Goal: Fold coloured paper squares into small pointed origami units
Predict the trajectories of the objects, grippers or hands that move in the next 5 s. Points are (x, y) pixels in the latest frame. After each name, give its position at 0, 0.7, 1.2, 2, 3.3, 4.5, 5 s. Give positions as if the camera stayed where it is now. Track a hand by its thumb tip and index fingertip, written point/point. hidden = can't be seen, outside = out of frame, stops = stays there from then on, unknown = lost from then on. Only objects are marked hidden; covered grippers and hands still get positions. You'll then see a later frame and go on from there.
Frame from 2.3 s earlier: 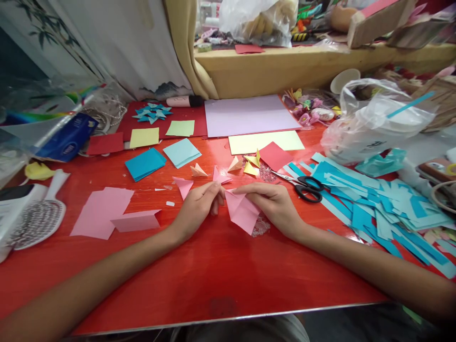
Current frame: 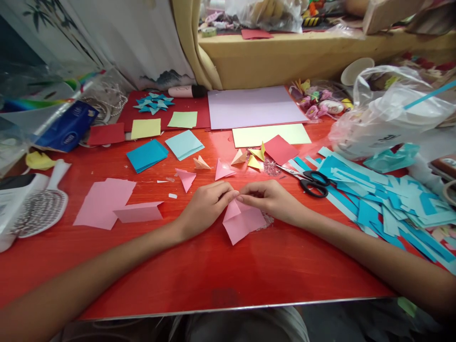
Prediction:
pink origami paper square: (242, 219) (236, 197) (244, 192) (241, 194) (240, 198) (243, 203) (243, 203)
left hand: (239, 191)/(229, 205) (220, 175)/(215, 189) (233, 187)/(230, 184) (233, 187)/(230, 191) (231, 180)/(228, 191) (232, 189)/(236, 187) (233, 190)/(233, 195)
right hand: (239, 198)/(240, 206) (248, 176)/(254, 187) (245, 186)/(240, 168) (248, 185)/(241, 189) (250, 190)/(235, 188) (242, 189)/(240, 196) (241, 190)/(240, 196)

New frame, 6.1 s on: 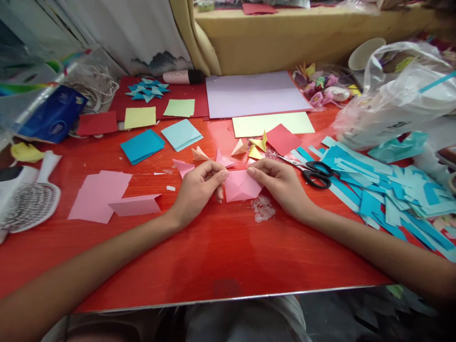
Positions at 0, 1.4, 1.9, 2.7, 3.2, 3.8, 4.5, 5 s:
left hand: (228, 171)/(226, 178) (232, 175)/(229, 177) (227, 172)/(229, 171) (233, 181)/(247, 175) (235, 186)/(248, 179) (234, 180)/(245, 172) (238, 180)/(233, 189) (238, 182)/(228, 191)
right hand: (250, 168)/(251, 176) (243, 176)/(252, 185) (255, 167)/(249, 166) (250, 170)/(243, 168) (251, 171)/(245, 166) (250, 170)/(243, 168) (244, 179)/(244, 185) (243, 181)/(247, 189)

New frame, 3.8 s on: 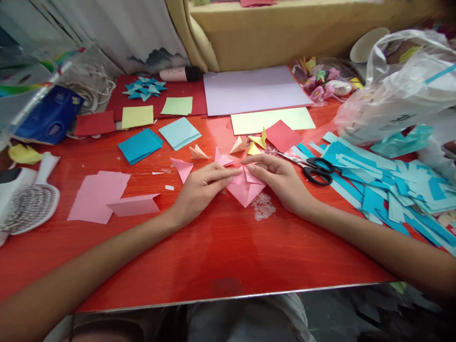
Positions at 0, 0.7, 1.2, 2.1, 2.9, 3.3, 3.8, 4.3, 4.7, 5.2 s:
pink origami paper square: (246, 187) (241, 190) (241, 192) (239, 186) (234, 187) (235, 190) (235, 193) (232, 186) (241, 186) (240, 184)
left hand: (232, 178)/(243, 170) (236, 178)/(231, 187) (236, 180)/(227, 189) (232, 176)/(240, 167) (230, 175)/(235, 168) (232, 177)/(239, 170) (232, 179)/(241, 171) (226, 172)/(236, 164) (230, 177)/(231, 176) (228, 175)/(229, 174)
right hand: (248, 168)/(241, 166) (243, 177)/(243, 183) (241, 179)/(246, 187) (249, 168)/(240, 176) (243, 179)/(233, 175) (245, 185)/(229, 179) (244, 188)/(227, 182) (243, 194)/(226, 167) (245, 175)/(240, 170) (245, 173)/(235, 171)

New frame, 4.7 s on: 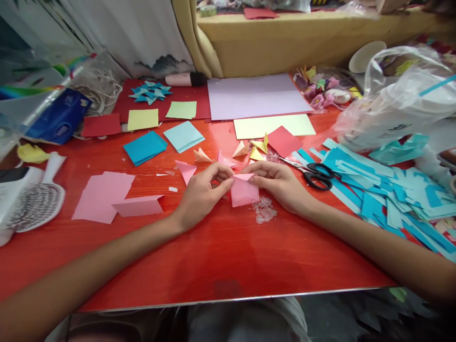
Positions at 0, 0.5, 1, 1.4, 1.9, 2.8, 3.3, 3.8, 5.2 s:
pink origami paper square: (244, 189) (243, 187) (247, 188) (247, 190) (247, 189) (246, 187) (239, 191) (238, 171) (244, 172)
left hand: (233, 181)/(234, 179) (231, 179)/(232, 178) (233, 180)/(237, 180) (233, 183)/(237, 183) (232, 181)/(235, 183) (240, 184)/(235, 190) (235, 178)/(232, 182) (227, 173)/(231, 163) (238, 183)/(235, 189)
right hand: (247, 179)/(242, 174) (248, 176)/(238, 174) (250, 174)/(246, 173) (249, 175)/(247, 176) (249, 176)/(244, 175) (245, 179)/(244, 189) (242, 184)/(240, 190) (248, 173)/(242, 170) (246, 176)/(240, 173)

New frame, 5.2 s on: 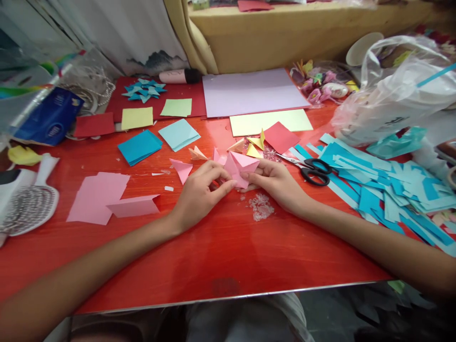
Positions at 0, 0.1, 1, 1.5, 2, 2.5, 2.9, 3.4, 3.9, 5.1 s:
left hand: (234, 180)/(231, 186) (233, 180)/(229, 186) (232, 180)/(227, 183) (232, 182)/(228, 176) (232, 181)/(227, 175) (233, 175)/(227, 155) (225, 172)/(230, 173) (226, 172)/(231, 168) (226, 172)/(230, 170) (233, 177)/(233, 173)
right hand: (242, 173)/(235, 170) (239, 180)/(233, 177) (234, 190)/(234, 196) (235, 190)/(233, 189) (237, 188)/(233, 185) (242, 182)/(240, 181) (243, 173)/(235, 173) (239, 172)/(238, 179) (246, 169)/(240, 169) (241, 178)/(238, 175)

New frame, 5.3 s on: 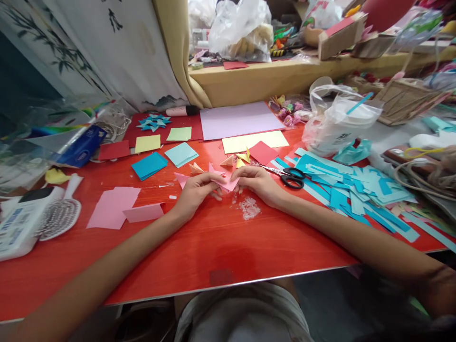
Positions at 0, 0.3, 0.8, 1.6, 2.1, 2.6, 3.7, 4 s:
left hand: (221, 183)/(225, 183) (216, 177)/(219, 177) (222, 182)/(225, 172) (224, 189)/(221, 181) (223, 187)/(222, 189) (223, 186)/(217, 191) (219, 185)/(223, 182) (223, 188)/(226, 184)
right hand: (235, 183)/(232, 181) (233, 183)/(227, 178) (228, 188)/(235, 185) (232, 179)/(233, 182) (229, 184)/(230, 193) (231, 181)/(236, 192) (235, 178)/(233, 178) (234, 179)/(231, 180)

